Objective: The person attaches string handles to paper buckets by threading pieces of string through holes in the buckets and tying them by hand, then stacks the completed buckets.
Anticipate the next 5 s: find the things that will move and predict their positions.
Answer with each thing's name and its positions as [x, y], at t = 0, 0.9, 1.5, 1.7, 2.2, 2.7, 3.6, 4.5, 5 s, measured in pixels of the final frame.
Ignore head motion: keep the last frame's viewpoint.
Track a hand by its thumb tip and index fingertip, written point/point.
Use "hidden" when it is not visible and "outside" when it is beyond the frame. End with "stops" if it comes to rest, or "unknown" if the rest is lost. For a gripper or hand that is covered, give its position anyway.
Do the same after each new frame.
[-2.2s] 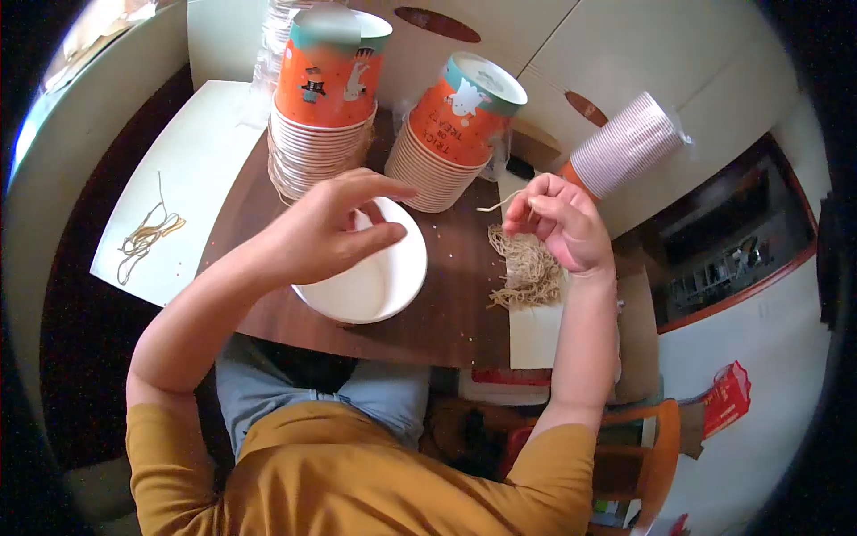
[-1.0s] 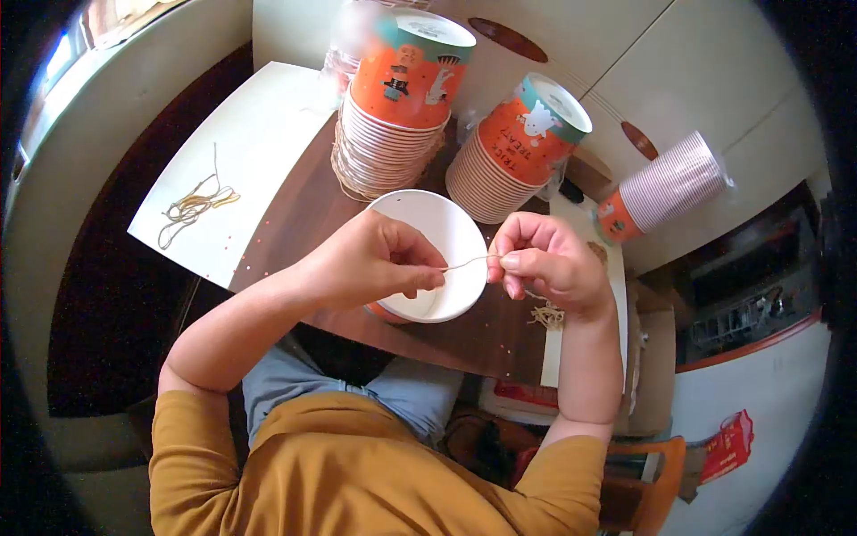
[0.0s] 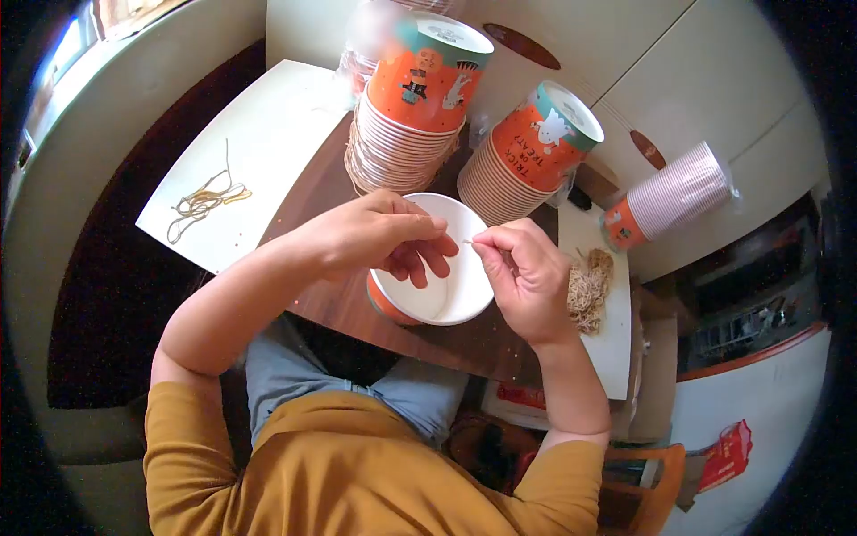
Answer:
orange paper bucket: [431, 268] [430, 265] [448, 296] [447, 297] [453, 298] [457, 273] [457, 279] [406, 237] [383, 231]
piece of twine: [469, 243] [444, 209] [505, 269] [505, 269] [507, 263] [385, 276] [405, 307] [390, 318] [378, 302]
left hand: [445, 220]/[448, 255] [426, 205]/[436, 171] [393, 250]/[400, 245] [395, 247]/[400, 242] [399, 260]/[402, 250] [356, 276]/[365, 280] [386, 325]/[408, 311] [391, 315]/[388, 312] [373, 302]/[371, 297]
right hand: [479, 250]/[484, 240] [447, 212]/[445, 211] [417, 254]/[415, 262] [416, 250]/[416, 262] [410, 257]/[414, 272] [443, 362]/[465, 306] [435, 329]/[446, 318] [403, 319]/[400, 307] [403, 299]/[385, 291]

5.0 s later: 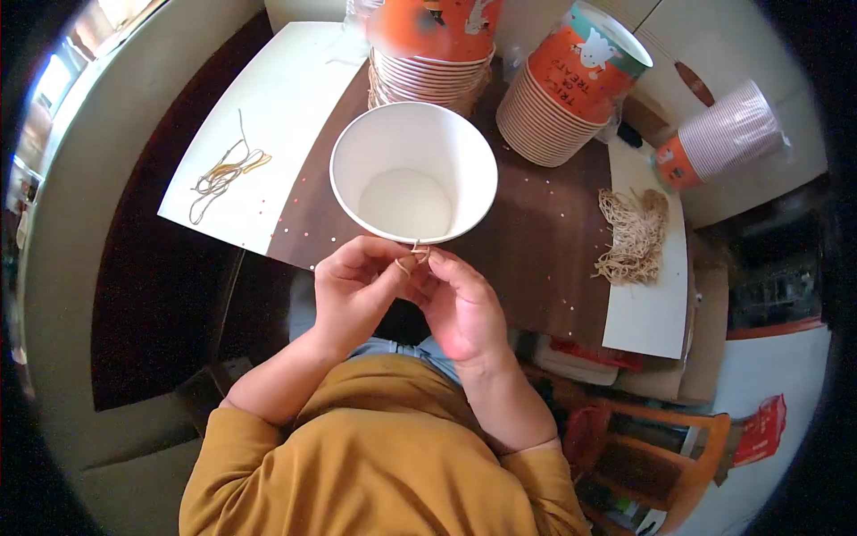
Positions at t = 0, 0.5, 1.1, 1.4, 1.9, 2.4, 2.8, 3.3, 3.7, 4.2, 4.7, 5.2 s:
orange paper bucket: [412, 176] [413, 172] [411, 172] [421, 176] [441, 163] [441, 150] [412, 168] [452, 204] [465, 214] [465, 214] [465, 214] [455, 210]
piece of twine: [412, 259] [418, 246] [415, 250] [398, 257] [412, 238] [380, 232] [395, 259] [434, 301] [473, 272] [487, 186] [475, 238] [513, 223]
left hand: [406, 259]/[404, 254] [406, 263]/[412, 242] [404, 258]/[410, 251] [384, 249]/[390, 241] [405, 240]/[409, 237] [363, 265]/[380, 260] [393, 318]/[399, 329] [331, 352]/[343, 338] [486, 220]/[466, 219] [403, 186]/[397, 216] [440, 161]/[433, 189] [411, 147]/[398, 153]
right hand: [441, 253]/[420, 245] [438, 247]/[416, 238] [436, 245]/[419, 239] [434, 250]/[417, 249] [445, 255]/[450, 231] [411, 251]/[411, 223] [398, 265]/[396, 251] [504, 275]/[505, 269] [488, 251]/[452, 194] [557, 167]/[563, 188] [434, 176]/[434, 167] [508, 180]/[512, 179]

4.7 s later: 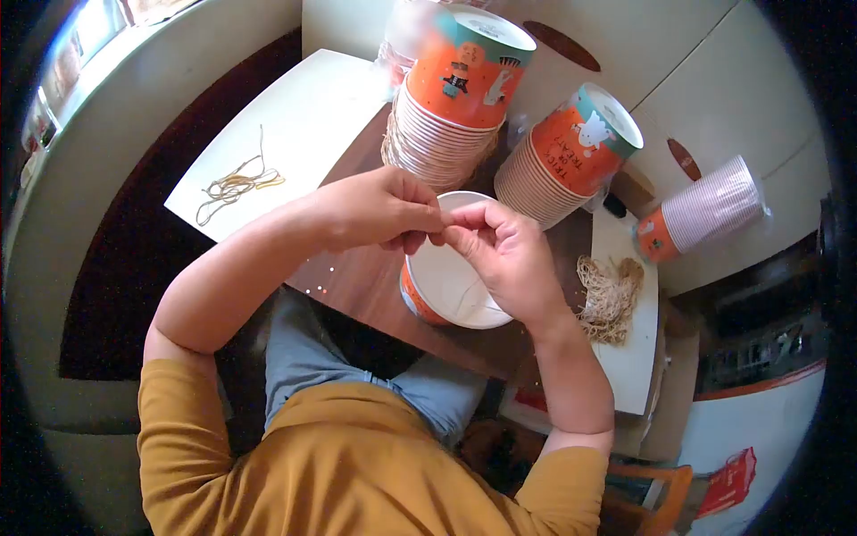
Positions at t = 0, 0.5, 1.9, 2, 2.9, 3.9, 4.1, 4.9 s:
orange paper bucket: [458, 265] [450, 262] [442, 281] [463, 289] [480, 305] [480, 299] [486, 280] [472, 276]
piece of twine: [469, 288] [498, 279] [471, 317] [475, 309] [435, 275] [429, 313] [438, 315] [425, 307]
left hand: [450, 221]/[438, 242] [421, 201]/[408, 203] [430, 217]/[434, 208] [429, 235]/[438, 220] [413, 277]/[419, 267] [387, 307]/[389, 308] [402, 312]/[404, 320] [411, 295]/[419, 298]
right hand: [444, 233]/[443, 224] [499, 241]/[503, 241] [502, 258]/[504, 261] [505, 251]/[508, 248] [445, 276]/[446, 277] [449, 373]/[458, 325] [474, 354]/[480, 333] [441, 330]/[449, 309]

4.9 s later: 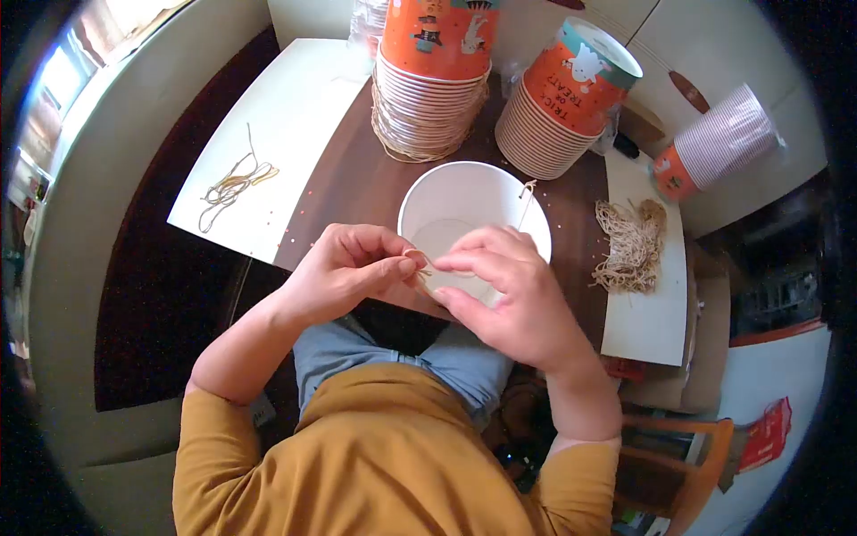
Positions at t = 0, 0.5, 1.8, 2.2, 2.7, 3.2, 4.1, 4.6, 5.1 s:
orange paper bucket: [473, 230] [463, 235] [392, 204] [364, 197] [383, 191] [386, 190] [394, 191] [395, 190] [384, 193]
piece of twine: [426, 272] [417, 252] [388, 270] [363, 258] [382, 224] [386, 221] [390, 203] [393, 198] [384, 198]
left hand: [408, 261]/[419, 263] [404, 254]/[414, 258] [377, 281]/[370, 274] [359, 277]/[355, 273] [369, 280]/[363, 267] [376, 283]/[373, 273] [367, 280]/[376, 262] [371, 256]/[383, 241] [352, 269]/[369, 249]
right hand: [445, 295]/[450, 270] [451, 285]/[458, 258] [401, 289]/[399, 272] [388, 273]/[370, 266] [392, 265]/[379, 259] [399, 262]/[387, 259] [428, 260]/[414, 258] [423, 257]/[418, 258] [415, 254]/[407, 252]

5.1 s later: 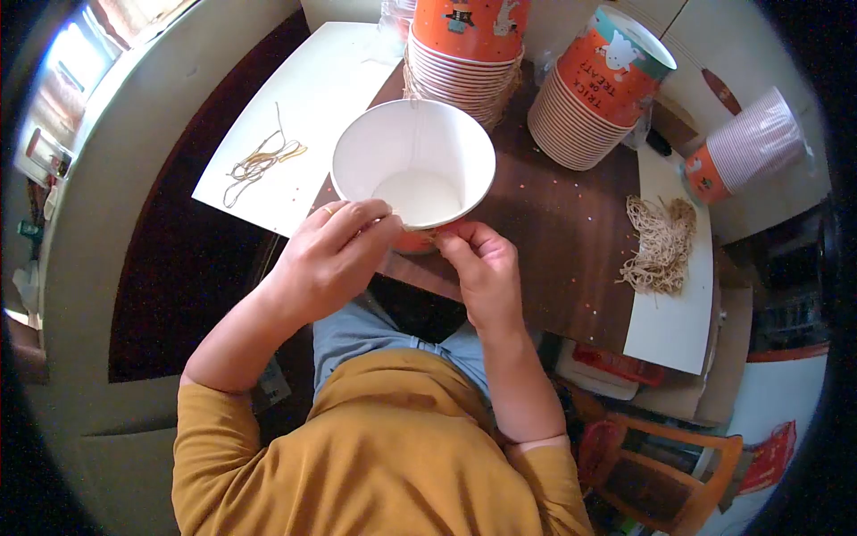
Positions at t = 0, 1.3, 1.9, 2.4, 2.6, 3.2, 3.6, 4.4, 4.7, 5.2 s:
orange paper bucket: [414, 169] [366, 151] [402, 163] [394, 169] [407, 164] [443, 157] [431, 158] [430, 128] [430, 94] outside
piece of twine: [414, 174] [333, 152] [378, 115] [357, 124] [383, 129] [432, 198] [439, 178] [460, 238] [462, 268] [428, 179]
left hand: [377, 244]/[396, 224] [402, 210]/[394, 211] [434, 186]/[417, 190] [445, 196]/[428, 197] [428, 226]/[407, 219] [420, 159]/[407, 158] [402, 149]/[396, 155] [339, 162]/[328, 144] [329, 162]/[333, 148] [307, 57]/[342, 13]
right hand: [443, 234]/[435, 232] [407, 232]/[416, 207] [431, 206]/[439, 190] [435, 211]/[447, 203] [433, 220]/[448, 212] [434, 237]/[439, 237] [418, 236]/[441, 198] [502, 183]/[539, 139] [563, 230]/[572, 104] [526, 49]/outside

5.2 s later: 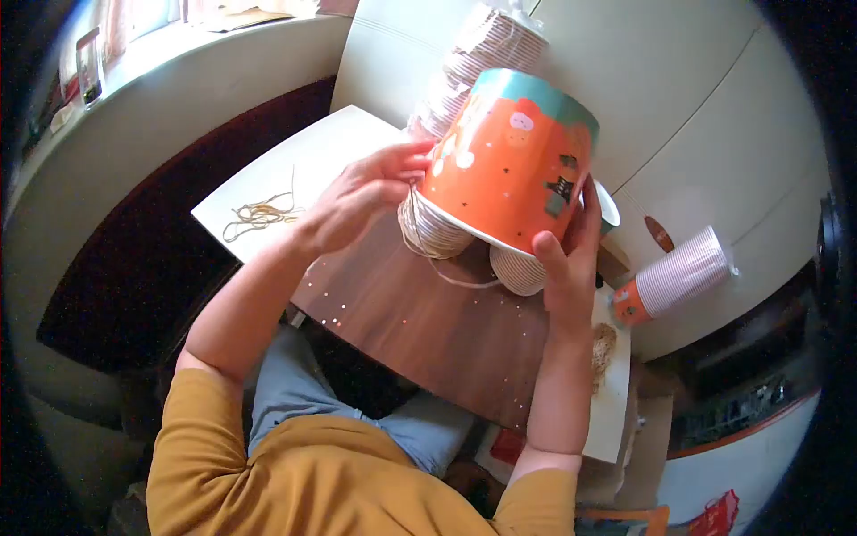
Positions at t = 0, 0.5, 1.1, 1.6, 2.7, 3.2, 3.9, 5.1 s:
orange paper bucket: [509, 163] [512, 104] [486, 154] stops
orange paper bucket: [605, 212] [605, 212] [579, 199] [608, 182] [472, 287] [474, 306] stops
bundle of twine pieces: [603, 351] [603, 351] [603, 351] [603, 351] [583, 349] [561, 333] [549, 330] [580, 325]
left hand: [413, 179]/[429, 150] [485, 113]/[467, 87] [439, 212]/[425, 167] [569, 437]/[609, 412] [427, 336]/[440, 330] [413, 348]/[435, 335] [414, 342]/[444, 329] [591, 291]/[582, 289]
right hand: [542, 237]/[581, 172] [507, 129]/[557, 99] [585, 202]/[606, 190] [636, 168]/[647, 167] [573, 364]/[578, 353] [572, 312]/[565, 325] [556, 347]/[561, 335] [609, 278]/[604, 284]

